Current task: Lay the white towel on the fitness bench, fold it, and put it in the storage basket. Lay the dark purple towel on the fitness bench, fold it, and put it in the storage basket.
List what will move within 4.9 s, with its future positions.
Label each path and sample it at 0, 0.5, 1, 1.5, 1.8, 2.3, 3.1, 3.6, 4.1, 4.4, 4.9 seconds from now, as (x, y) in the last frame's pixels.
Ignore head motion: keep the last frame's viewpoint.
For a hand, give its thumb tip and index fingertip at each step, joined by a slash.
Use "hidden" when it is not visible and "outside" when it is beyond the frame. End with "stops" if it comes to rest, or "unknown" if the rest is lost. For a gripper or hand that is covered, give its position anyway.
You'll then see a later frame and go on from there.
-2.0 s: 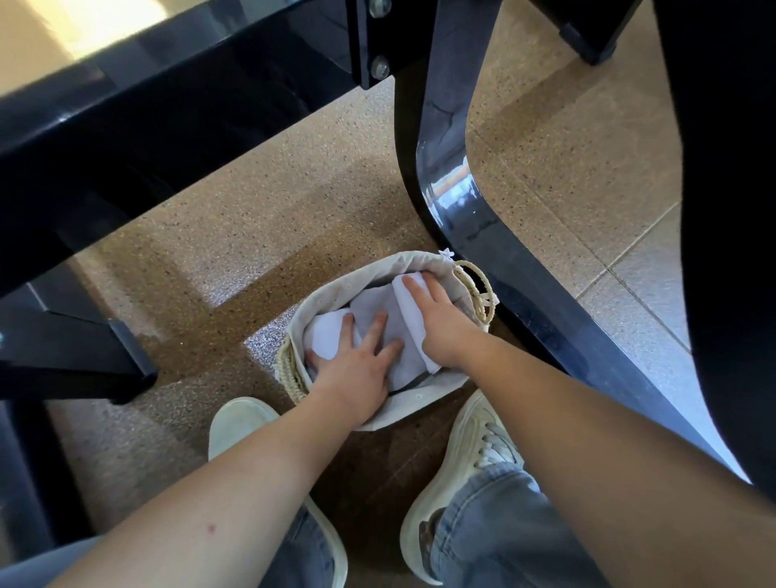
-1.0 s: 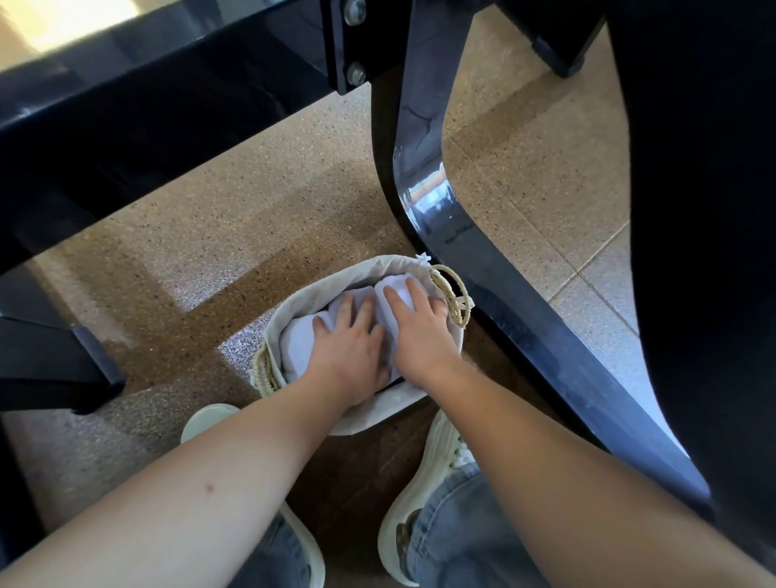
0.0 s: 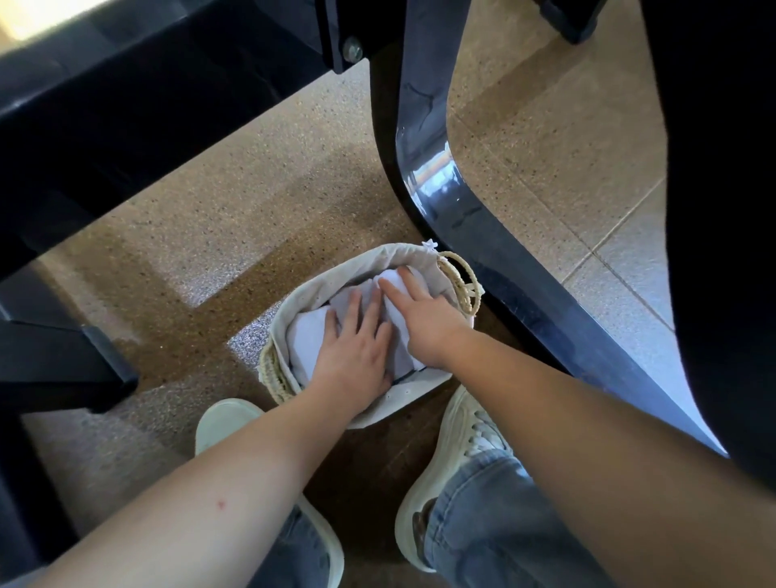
left hand: (391, 362)/(386, 312) (387, 373)/(387, 338) (364, 389)/(367, 343) (405, 410)/(422, 336) (450, 466)/(467, 374) unknown
right hand: (411, 329)/(380, 273) (410, 344)/(383, 278) (423, 351)/(413, 292) (445, 382)/(435, 297) (538, 485)/(528, 351) unknown

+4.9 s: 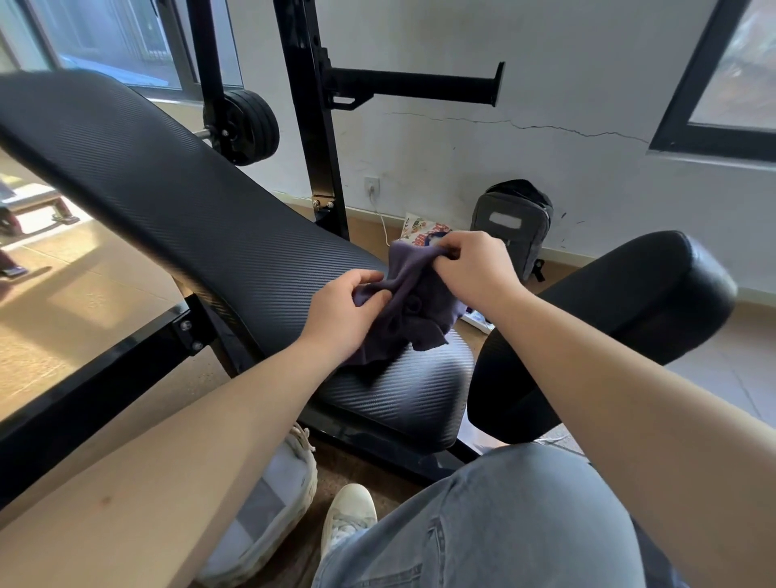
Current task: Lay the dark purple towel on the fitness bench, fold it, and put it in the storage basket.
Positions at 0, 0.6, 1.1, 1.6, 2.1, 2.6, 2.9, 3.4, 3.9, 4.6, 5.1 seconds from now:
dark purple towel: (409, 301) (411, 339) (415, 353) (411, 354) (427, 344) (431, 336) (422, 334) (423, 328) (426, 316) (430, 285) (417, 259)
left hand: (388, 291)/(383, 271) (366, 277)/(372, 273) (365, 274)/(374, 265) (367, 265)/(373, 267) (347, 298)/(354, 294) (369, 278)/(368, 276) (365, 245)/(365, 245) (371, 311)/(367, 312) (324, 305)/(319, 316) (295, 181)/(302, 190) (277, 132)/(280, 143)
right hand: (444, 257)/(429, 259) (412, 333)/(391, 291) (408, 338)/(412, 328) (377, 300)/(379, 292) (456, 288)/(436, 285) (410, 240)/(399, 235) (423, 265)/(406, 242) (451, 203)/(444, 201) (496, 190)/(483, 191) (526, 136)/(502, 133) (533, 34)/(511, 29)

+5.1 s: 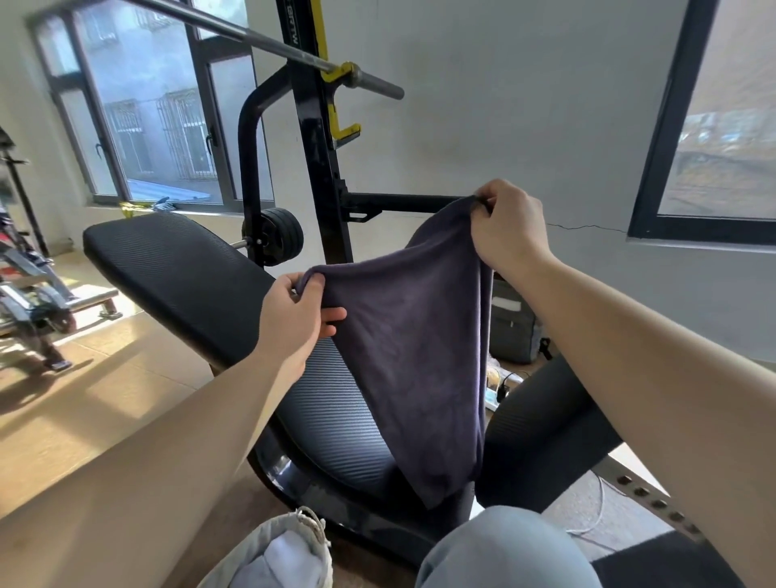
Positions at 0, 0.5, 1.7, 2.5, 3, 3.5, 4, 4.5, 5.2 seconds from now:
dark purple towel: (418, 352) (389, 306) (297, 296) (247, 295) (225, 292) (225, 310) (248, 321) (248, 321) (247, 333)
left hand: (313, 270)/(314, 276) (271, 229)/(272, 232) (170, 216)/(170, 221) (120, 242)/(125, 248) (93, 242)/(95, 251) (92, 260)/(91, 262) (147, 277)/(152, 256) (280, 326)/(291, 317) (339, 429)/(329, 410)
right hand: (484, 202)/(470, 198) (454, 164)/(439, 160) (345, 143)/(337, 139) (273, 194)/(268, 199) (240, 213)/(235, 218) (221, 247)/(223, 237) (266, 267)/(274, 260) (351, 314)/(355, 307) (385, 381)/(383, 382)

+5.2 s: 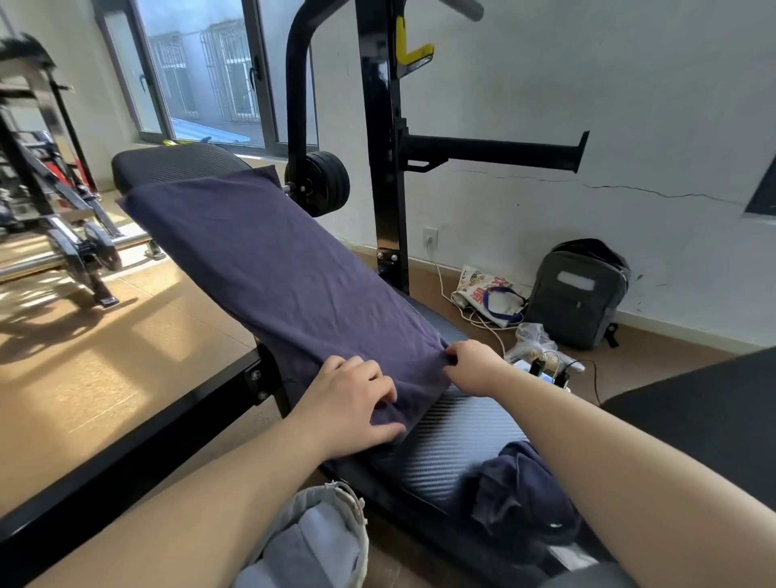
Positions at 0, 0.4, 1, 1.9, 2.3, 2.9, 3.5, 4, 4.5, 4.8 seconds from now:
dark purple towel: (297, 297) (298, 291) (305, 303) (314, 313) (314, 319) (316, 312) (291, 288) (279, 273) (276, 284) (271, 281)
left hand: (405, 427)/(390, 399) (389, 398)/(392, 392) (379, 404)/(400, 389) (402, 403)/(411, 398) (384, 400)/(404, 378) (308, 314)/(317, 311) (196, 246)/(205, 254) (147, 218)/(158, 221) (151, 241)/(162, 244) (146, 233)/(154, 234)
right hand: (453, 367)/(448, 367) (464, 350)/(451, 339) (476, 375)/(473, 363) (496, 359)/(486, 353) (518, 355)/(495, 342) (471, 303)/(461, 299) (380, 211)/(374, 210) (312, 168)/(311, 169) (286, 189)/(284, 195) (285, 185)/(284, 183)

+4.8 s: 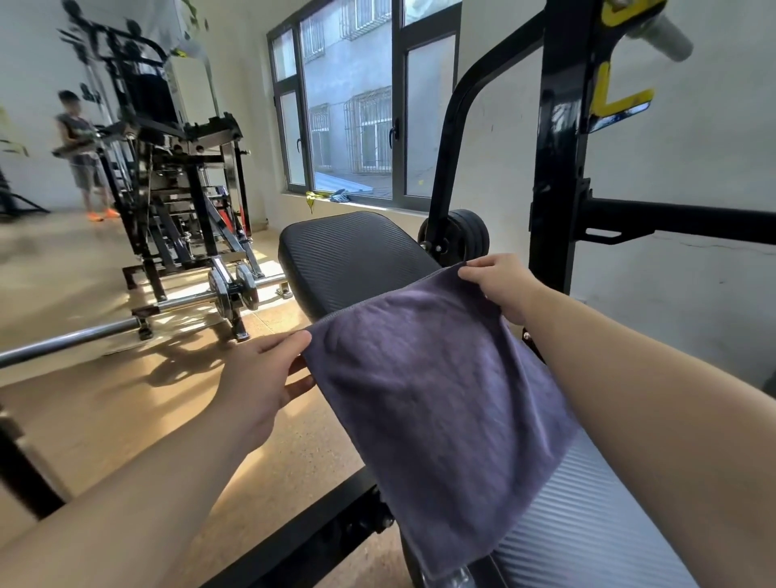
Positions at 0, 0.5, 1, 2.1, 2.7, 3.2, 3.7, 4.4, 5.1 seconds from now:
dark purple towel: (439, 406) (447, 380) (451, 386) outside outside outside outside outside outside
left hand: (305, 333)/(313, 333) (291, 301)/(298, 304) (219, 252)/(233, 251) (35, 580)/(70, 553) outside outside outside outside outside
right hand: (460, 269)/(459, 266) (517, 216)/(518, 215) (616, 179)/(607, 181) (422, 488)/(424, 489) (352, 523)/(350, 526) outside outside outside outside

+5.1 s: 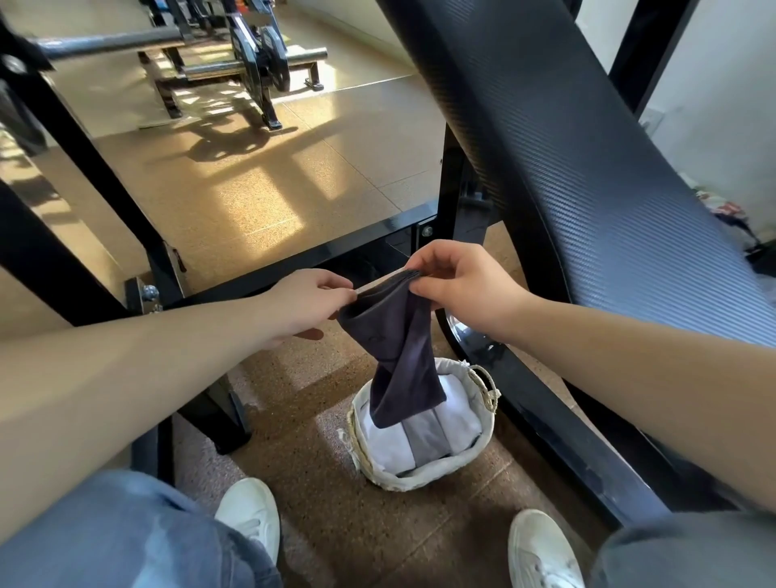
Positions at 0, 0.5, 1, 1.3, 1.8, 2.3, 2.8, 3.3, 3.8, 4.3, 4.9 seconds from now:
dark purple towel: (398, 346) (386, 339) (386, 331) (389, 341) (389, 320) (394, 304) (387, 320) (389, 313) (393, 307) (391, 314) (387, 316)
left hand: (353, 288)/(359, 283) (344, 282)/(358, 275) (342, 283)/(358, 291) (365, 307)/(370, 297) (353, 294)/(357, 281) (343, 270)/(350, 264) (354, 289)/(369, 247) (352, 276)/(355, 270) (347, 260)/(346, 260) (339, 269)/(333, 235) (342, 284)/(351, 271)
right hand: (416, 284)/(406, 276) (436, 283)/(428, 279) (438, 274)/(434, 270) (440, 271)/(438, 264) (427, 288)/(420, 278) (444, 262)/(437, 261) (425, 300)/(418, 252) (431, 284)/(419, 272) (432, 266)/(435, 255) (433, 265)/(428, 249) (433, 281)/(430, 252)

